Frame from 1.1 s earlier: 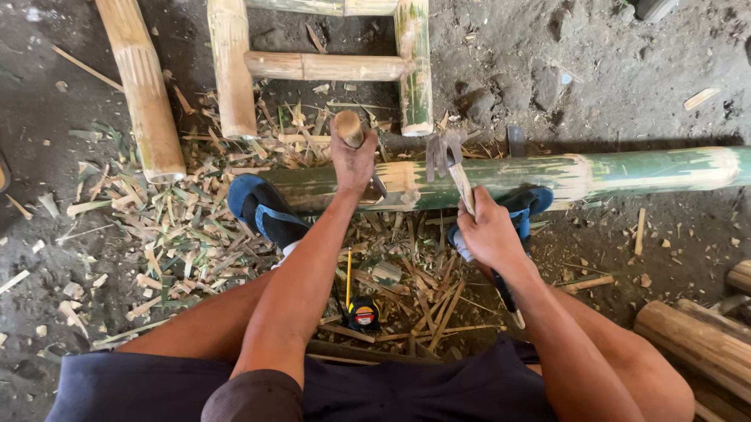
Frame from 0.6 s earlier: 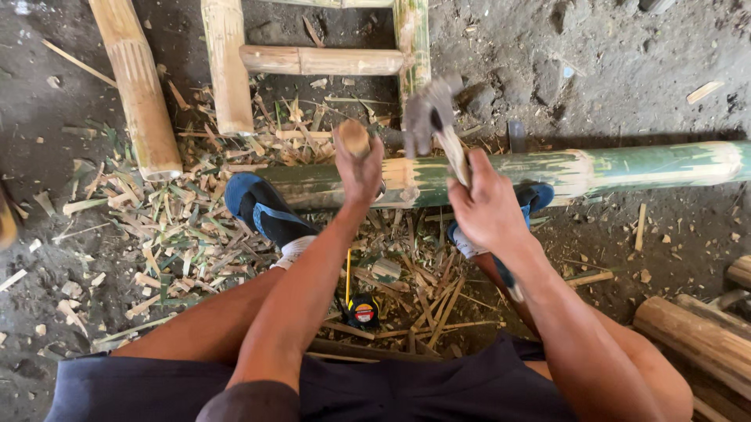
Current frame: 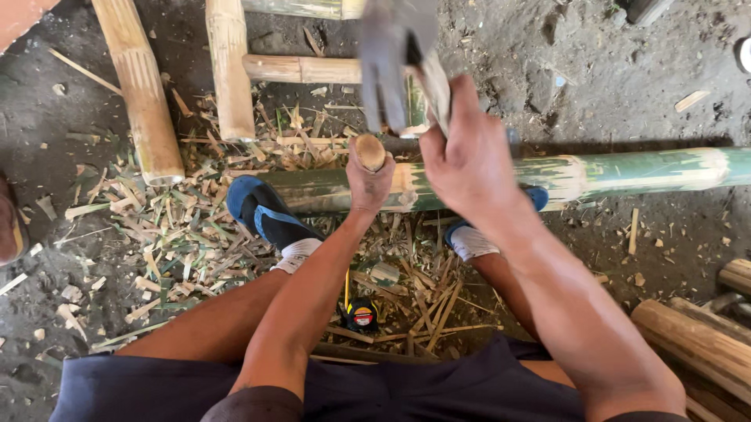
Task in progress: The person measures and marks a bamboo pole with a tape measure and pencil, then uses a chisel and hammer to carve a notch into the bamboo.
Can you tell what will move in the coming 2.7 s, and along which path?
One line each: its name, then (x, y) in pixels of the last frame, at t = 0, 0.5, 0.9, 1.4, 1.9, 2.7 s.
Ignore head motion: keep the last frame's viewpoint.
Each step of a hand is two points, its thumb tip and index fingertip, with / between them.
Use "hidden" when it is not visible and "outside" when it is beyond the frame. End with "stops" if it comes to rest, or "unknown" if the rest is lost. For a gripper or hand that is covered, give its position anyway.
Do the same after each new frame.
claw hammer: (437, 96) (451, 104) (414, 135) (437, 193) (458, 198) (454, 163)
wooden-handled chisel: (370, 158) (373, 160) (377, 167) (359, 177) (370, 155) (376, 168)
left hand: (388, 154)/(369, 137) (392, 160)/(372, 142) (395, 162)/(380, 145) (381, 173)/(356, 154) (396, 153)/(383, 135) (397, 162)/(381, 142)
right hand: (439, 127)/(441, 114) (442, 143)/(453, 118) (433, 170)/(438, 162) (443, 216)/(446, 204) (461, 221)/(463, 215) (453, 190)/(458, 172)

